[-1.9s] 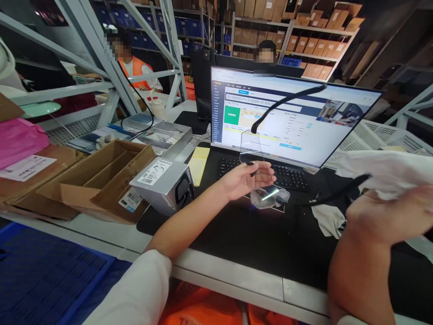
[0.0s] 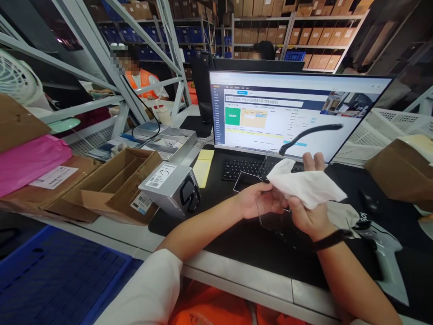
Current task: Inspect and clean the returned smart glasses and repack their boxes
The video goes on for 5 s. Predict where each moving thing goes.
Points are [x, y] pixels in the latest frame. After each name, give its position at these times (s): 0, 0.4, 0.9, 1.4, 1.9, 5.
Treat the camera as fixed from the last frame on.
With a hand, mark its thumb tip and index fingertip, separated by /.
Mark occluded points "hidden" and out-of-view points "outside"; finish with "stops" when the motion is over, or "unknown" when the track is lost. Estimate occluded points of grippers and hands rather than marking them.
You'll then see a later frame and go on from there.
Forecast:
smart glasses with black arms: [276, 199] [284, 208] [266, 154] [269, 166] [272, 167] [252, 165]
white cleaning tissue: [306, 185] [296, 178] [393, 166] [286, 181] [291, 180] hidden
left hand: [274, 186]/[282, 193] [278, 193]/[286, 203] [254, 160]/[244, 155] [257, 171]/[258, 162] [259, 167]/[258, 159] [250, 157]/[261, 153]
right hand: [284, 198]/[290, 166] [282, 190]/[280, 163] [408, 172]/[404, 157] [273, 184]/[260, 179] [285, 180]/[283, 167] unknown

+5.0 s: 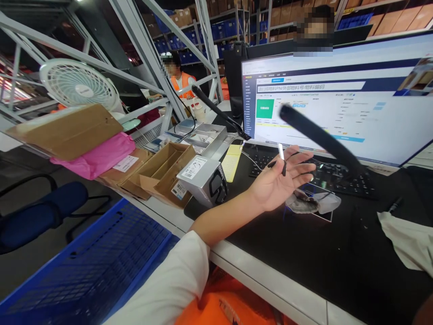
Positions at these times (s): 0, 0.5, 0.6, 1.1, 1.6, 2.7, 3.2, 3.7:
smart glasses with black arms: [284, 162] [281, 160] [278, 159] [307, 170] [311, 168] [309, 163] [298, 168] [308, 153]
white cleaning tissue: hidden hidden hidden [329, 180] [345, 180] [371, 169] [310, 182] [348, 175]
left hand: [282, 153]/[296, 149] [283, 154]/[297, 151] [284, 153]/[295, 149] [294, 164]/[289, 152] [291, 162]/[288, 154] [288, 159]/[285, 151] [285, 162]/[286, 152] [288, 154]/[280, 143]

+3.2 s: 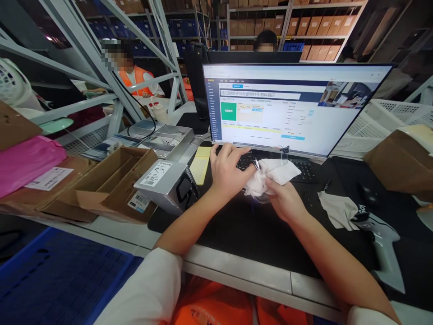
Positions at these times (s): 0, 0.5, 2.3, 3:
smart glasses with black arms: [260, 164] [267, 150] [270, 175] [280, 180]
white cleaning tissue: [271, 175] [296, 166] [313, 160] [287, 177]
left hand: [250, 160]/[250, 151] [252, 153]/[245, 143] [271, 175]/[276, 165] [274, 172]/[275, 163]
right hand: [266, 178]/[263, 165] [302, 163]/[298, 158] [307, 165]/[302, 162] [286, 169]/[281, 163]

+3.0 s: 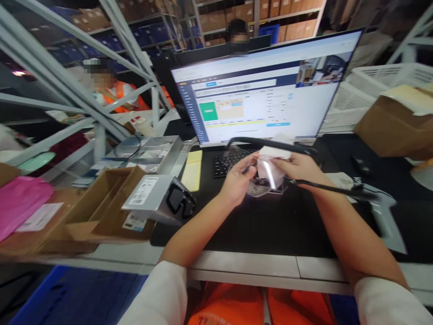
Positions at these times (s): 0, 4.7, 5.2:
smart glasses with black arms: [264, 172] [240, 149] [235, 142]
left hand: [253, 166]/[255, 156] [242, 153]/[231, 154] unknown

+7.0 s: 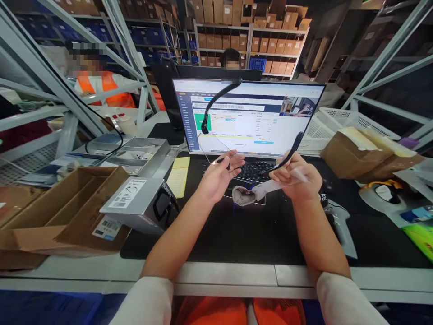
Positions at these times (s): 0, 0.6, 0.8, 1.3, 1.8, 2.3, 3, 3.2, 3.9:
smart glasses with black arms: [233, 153] [252, 169] [249, 167] [234, 154] [235, 158] [234, 158] [235, 159] [234, 160] [246, 173]
narrow translucent protective sleeve: [272, 185] [259, 178] [260, 179] [277, 171] [316, 178] [308, 175] [306, 174] [305, 175] [291, 170]
left hand: [229, 155]/[235, 152] [251, 170]/[254, 166] [251, 170]/[252, 166] [235, 159]/[235, 154] [232, 163]/[222, 149] [229, 161]/[222, 149] [230, 160]/[222, 148] [231, 162]/[222, 148] [240, 172]/[234, 154]
right hand: [292, 165]/[288, 165] [260, 164]/[262, 161] [256, 166]/[259, 159] [272, 162]/[275, 168] [311, 169]/[313, 172] [307, 171]/[309, 175] [305, 170]/[306, 173] [305, 171]/[307, 174] [292, 170]/[292, 175]

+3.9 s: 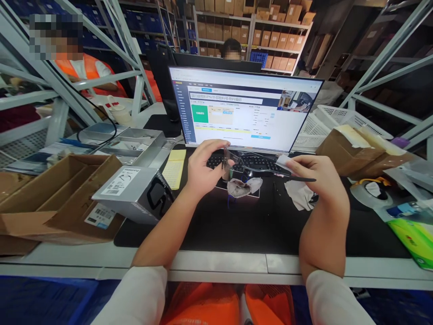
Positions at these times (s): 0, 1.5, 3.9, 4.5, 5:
smart glasses with black arms: [240, 164] [238, 152] [206, 127] [214, 128] [231, 144]
narrow translucent protective sleeve: [285, 163] [270, 146] [216, 121] [227, 129] [244, 151]
thin white tissue sheet: hidden hidden hidden [286, 181] [248, 202]
left hand: [234, 162]/[229, 145] [236, 151]/[234, 155] [208, 135]/[202, 136] [217, 141]/[214, 141] [224, 161]/[218, 156]
right hand: [286, 162]/[286, 168] [265, 158]/[267, 167] unknown

